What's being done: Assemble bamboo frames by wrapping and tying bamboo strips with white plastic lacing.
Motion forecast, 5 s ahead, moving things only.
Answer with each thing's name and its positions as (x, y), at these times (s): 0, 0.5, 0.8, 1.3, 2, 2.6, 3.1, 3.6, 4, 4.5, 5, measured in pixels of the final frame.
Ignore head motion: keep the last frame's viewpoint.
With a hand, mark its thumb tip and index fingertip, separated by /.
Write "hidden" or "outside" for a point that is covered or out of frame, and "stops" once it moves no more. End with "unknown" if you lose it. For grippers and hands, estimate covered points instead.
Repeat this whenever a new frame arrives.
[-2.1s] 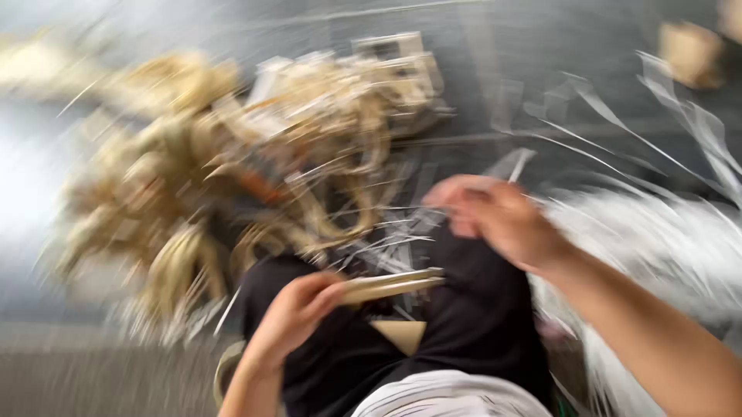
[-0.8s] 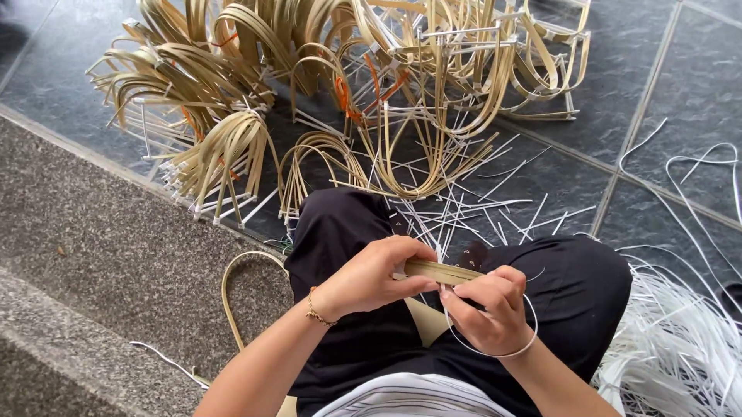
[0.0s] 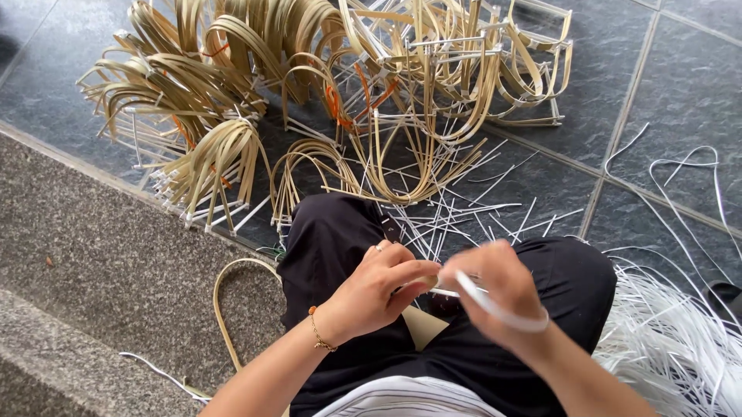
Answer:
U-shaped bamboo frame with white crossbars: (431, 284) (445, 287) (435, 276) (432, 276) (443, 285) (445, 288) (445, 291) (444, 286) (446, 290) (450, 289) (431, 287)
white plastic lacing strip: (493, 307) (428, 275) (427, 271) (436, 291) (384, 232) (363, 250) (475, 205) (448, 349) (375, 266) (532, 202) (461, 322)
left hand: (424, 288)/(438, 271) (423, 294)/(423, 277) (424, 274)/(421, 273) (428, 270)/(426, 269) (419, 292)/(426, 278) (417, 298)/(427, 275) (415, 292)/(426, 277) (420, 292)/(424, 274) (424, 309)/(438, 273) (420, 293)/(429, 277) (420, 301)/(425, 283)
right hand: (442, 273)/(446, 269) (431, 268)/(439, 284) (445, 280)/(447, 279) (430, 296)/(427, 294) (440, 221)/(438, 251) (419, 237)/(431, 262) (497, 202)/(502, 216) (426, 330)/(428, 322) (430, 240)/(433, 262) (492, 233)/(494, 240) (440, 285)/(441, 285)

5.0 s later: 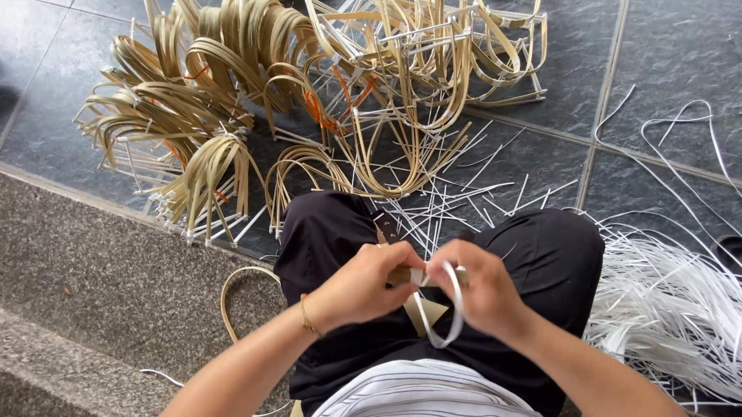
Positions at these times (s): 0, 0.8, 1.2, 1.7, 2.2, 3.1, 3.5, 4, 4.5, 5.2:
U-shaped bamboo frame with white crossbars: (423, 277) (483, 242) (421, 213) (456, 229) (469, 235) (458, 229) (466, 228) (475, 229) (492, 238) (473, 238)
white plastic lacing strip: (454, 307) (369, 264) (565, 243) (519, 169) (462, 219) hidden hidden (440, 262) (452, 185) (529, 219)
left hand: (414, 291)/(418, 273) (380, 214)/(390, 210) (387, 245)/(396, 254) (414, 260)/(427, 268) (418, 263)/(434, 270) (426, 265)/(437, 271) (429, 266)/(440, 274) (429, 264)/(444, 270) stops
right hand: (431, 274)/(431, 274) (496, 192)/(490, 182) (631, 229)/(602, 253) (457, 239)/(457, 228) (426, 257)/(425, 248) (430, 269)/(430, 255) (433, 271)/(434, 261) (435, 270)/(439, 257) (438, 272)/(440, 261) (441, 267)/(441, 260)

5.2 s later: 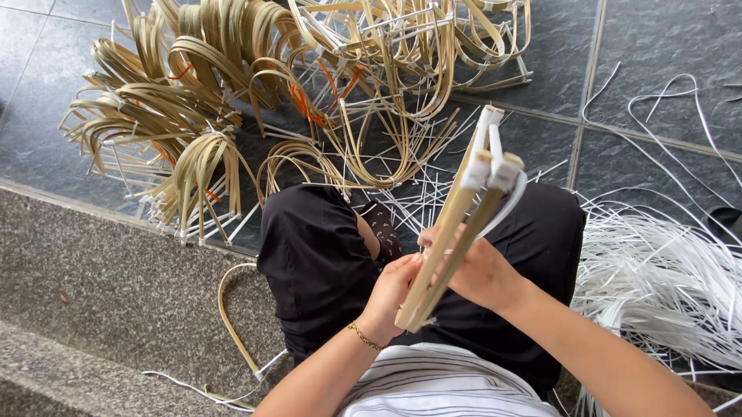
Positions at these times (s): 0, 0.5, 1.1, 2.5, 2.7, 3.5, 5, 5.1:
U-shaped bamboo frame with white crossbars: (458, 226) (457, 220) (461, 212) (382, 178) (342, 184) (336, 190) (325, 204) (325, 206)
white plastic lacing strip: (508, 203) (500, 195) (516, 236) (480, 316) (479, 321) (465, 328) (477, 322) (477, 314)
left hand: (420, 257)/(433, 264) (424, 257)/(434, 266) (419, 251)/(431, 256) (409, 231)/(427, 220) (412, 240)/(426, 226) (417, 233)/(441, 216) (437, 227)/(431, 211) (435, 222)/(425, 209)
right hand: (425, 256)/(425, 249) (427, 258)/(427, 238) (430, 273)/(422, 261) unknown

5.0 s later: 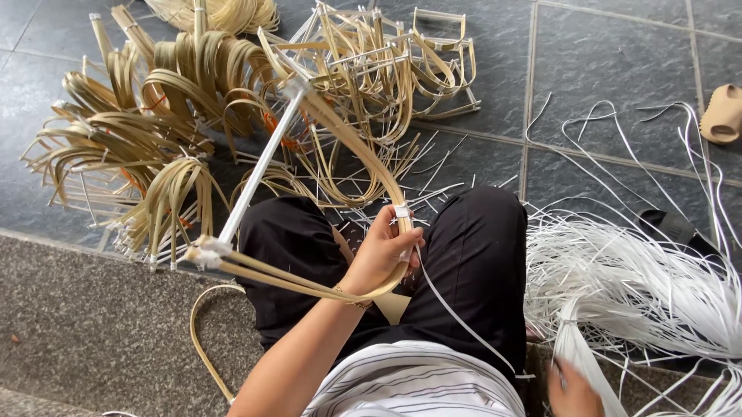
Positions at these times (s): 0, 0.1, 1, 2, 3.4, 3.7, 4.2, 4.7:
U-shaped bamboo frame with white crossbars: (313, 208) (313, 210) (379, 169) (394, 265) (393, 267) (397, 269) (372, 259) (402, 260)
white plastic lacing strip: (458, 319) (457, 312) (551, 225) (492, 177) (425, 177) (363, 172) (369, 266) (396, 324)
left hand: (420, 230)/(413, 216) (418, 226)/(408, 215) (333, 232)/(337, 217) (370, 247)/(368, 261) (367, 276)/(376, 254) (373, 282)/(372, 257) (367, 265)/(371, 251) (366, 270)/(377, 252)
right hand: (544, 372)/(552, 357) (508, 327)/(505, 304) (656, 251)/(655, 250) (443, 202)/(438, 185) (383, 240)/(385, 237) (366, 237)/(379, 246) (374, 280)/(375, 278) (383, 297)/(385, 291)

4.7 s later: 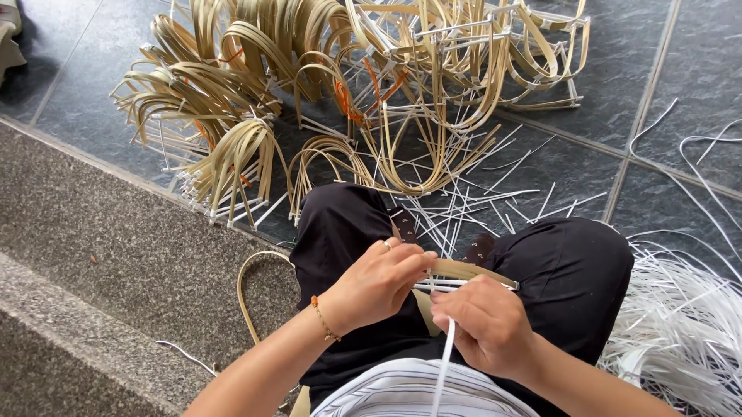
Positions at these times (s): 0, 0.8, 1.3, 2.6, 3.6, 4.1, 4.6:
U-shaped bamboo frame with white crossbars: (461, 276) (458, 287) (449, 281) (452, 287) (440, 226) (456, 230) (458, 226)
white plastic lacing strip: (446, 347) (429, 237) (458, 346) (458, 202) (466, 271) (452, 257) (437, 242)
left hand: (420, 278)/(435, 262) (426, 296)/(437, 273) (425, 288)/(428, 270) (431, 304)/(429, 277) (403, 252)/(417, 263) (418, 264)/(425, 273) (418, 260)/(432, 267)
right hand: (436, 316)/(440, 310) (437, 252)/(449, 270) (436, 327)/(437, 321) (440, 235)/(438, 254) (506, 274)/(493, 288) (441, 251)/(439, 237) (428, 260)/(432, 251)

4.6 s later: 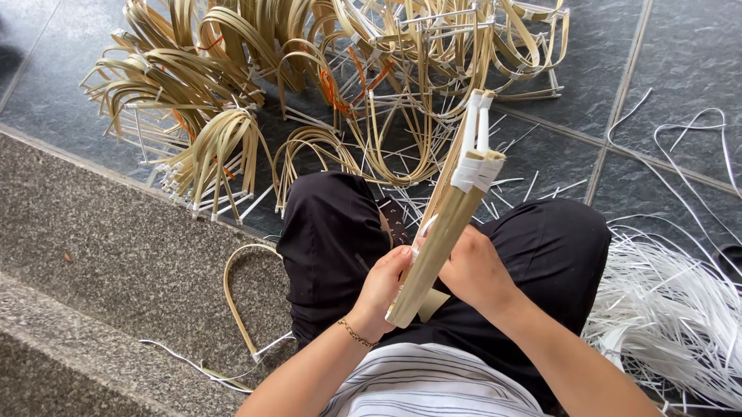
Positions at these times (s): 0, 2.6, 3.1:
U-shaped bamboo frame with white crossbars: (446, 214) (392, 167) (399, 138)
white plastic lacing strip: (427, 229) (508, 258) hidden
green-handled scissors: hidden (553, 344) (503, 301)
left hand: (408, 250)/(421, 257) (429, 222)/(421, 219) (416, 188)/(413, 192)
right hand: (418, 248)/(421, 239) (539, 379)/(573, 347) (491, 333)/(510, 312)

